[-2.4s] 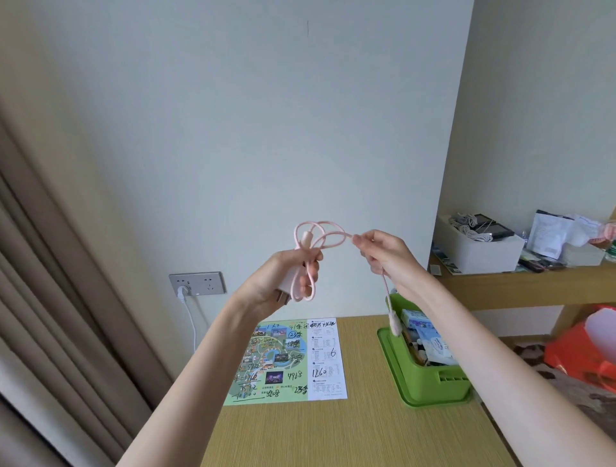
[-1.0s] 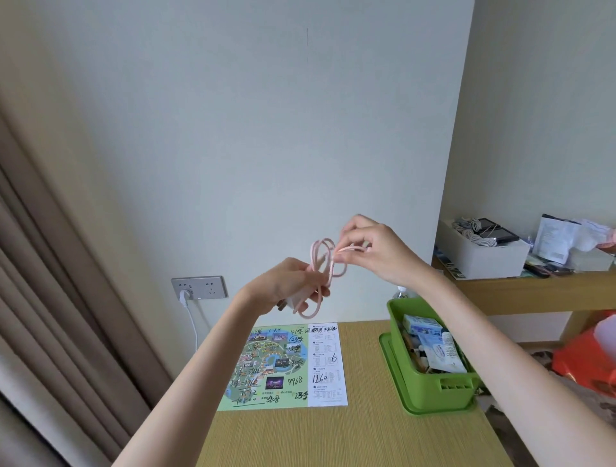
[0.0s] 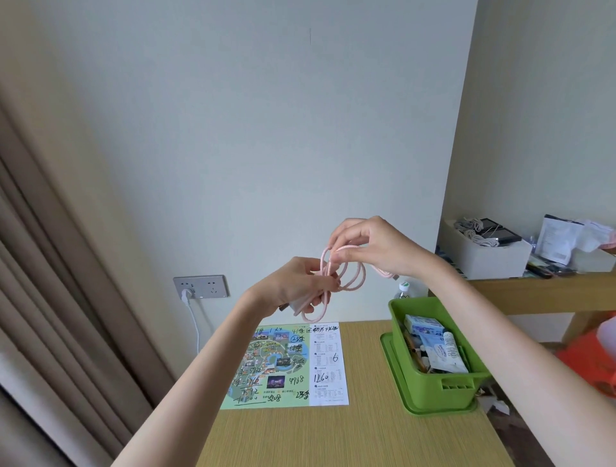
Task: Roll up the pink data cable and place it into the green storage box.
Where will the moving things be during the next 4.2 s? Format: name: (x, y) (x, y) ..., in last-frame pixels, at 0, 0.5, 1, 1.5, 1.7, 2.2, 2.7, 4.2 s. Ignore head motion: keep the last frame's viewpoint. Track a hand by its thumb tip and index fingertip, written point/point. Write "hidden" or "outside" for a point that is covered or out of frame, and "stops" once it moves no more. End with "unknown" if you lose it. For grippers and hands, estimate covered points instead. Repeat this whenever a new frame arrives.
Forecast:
pink data cable with white charger: (327, 279) (336, 272) (313, 253) (321, 265) (323, 266) (327, 266) (328, 274) (424, 331)
left hand: (339, 285)/(335, 288) (350, 277)/(346, 287) (313, 252)/(311, 248) (340, 267)/(331, 267) (340, 269)/(332, 271) (347, 268)/(336, 274) (351, 274)/(345, 276) (421, 341)/(418, 331)
right hand: (332, 258)/(332, 257) (345, 264)/(333, 264) (332, 276)/(333, 263) (345, 263)/(333, 262) (344, 264)/(339, 256) (344, 246)/(343, 246) (354, 261)/(337, 265) (432, 338)/(423, 336)

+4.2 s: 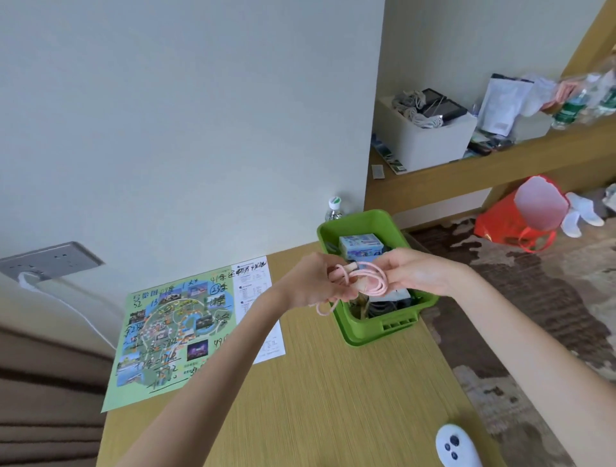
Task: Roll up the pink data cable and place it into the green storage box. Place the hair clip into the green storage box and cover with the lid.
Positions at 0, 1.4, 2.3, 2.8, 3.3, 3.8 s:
pink data cable with white charger: (358, 280) (385, 300) stops
brown hair clip: hidden outside (348, 270) (351, 275) stops
green storage box: (376, 270) (376, 270) (376, 270) (374, 274) (367, 273) (284, 329)
left hand: (355, 296)/(350, 284) outside (350, 262)/(335, 262) (363, 249)/(337, 248) (332, 258)/(316, 260) (235, 313)/(223, 318)
right hand: (369, 286)/(358, 283) (359, 460)/(351, 448) (409, 274)/(423, 257) (407, 262)/(418, 252) (405, 264)/(411, 263) (327, 316)/(335, 320)

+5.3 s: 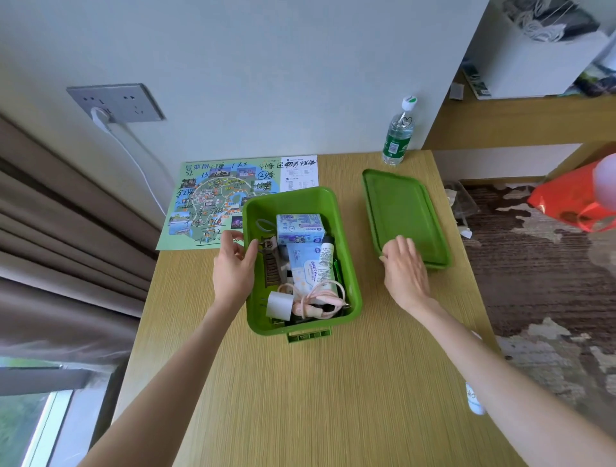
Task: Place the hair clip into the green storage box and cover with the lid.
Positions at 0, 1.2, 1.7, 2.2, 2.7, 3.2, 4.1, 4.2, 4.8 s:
green storage box: (300, 264) (299, 328) (299, 328) (299, 328) (299, 328) (299, 328) (299, 328) (299, 328) (289, 283)
green box lid: (404, 218) (360, 191) (295, 256) (296, 261) (297, 261) stops
left hand: (255, 240)/(245, 242) (295, 183)/(282, 163) (247, 250)/(239, 237) (247, 256)/(240, 244) (245, 259)/(243, 253) (244, 210)/(239, 201) (251, 189)/(257, 198) (252, 190)/(255, 195) (297, 184)/(288, 188)
right hand: (387, 256)/(387, 256) (443, 211)/(436, 207) (348, 261)/(354, 246) (349, 267)/(354, 255) (348, 267)/(352, 258) (326, 227)/(336, 197) (321, 207)/(332, 184) (328, 213)/(335, 194) (342, 286)/(357, 298)

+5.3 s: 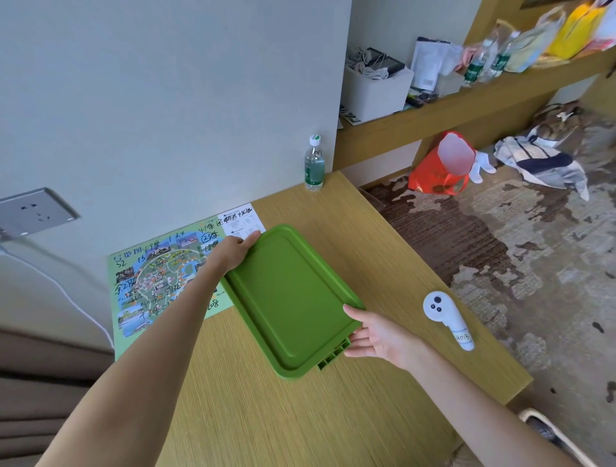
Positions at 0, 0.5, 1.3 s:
green storage box: (300, 316) (279, 304) (144, 255)
green box lid: (291, 299) (284, 271) (144, 237)
left hand: (260, 230)/(248, 260) (227, 227)/(220, 259) (57, 250)/(64, 283)
right hand: (340, 310)/(345, 314) (333, 265)/(348, 262) (190, 198)/(199, 195)

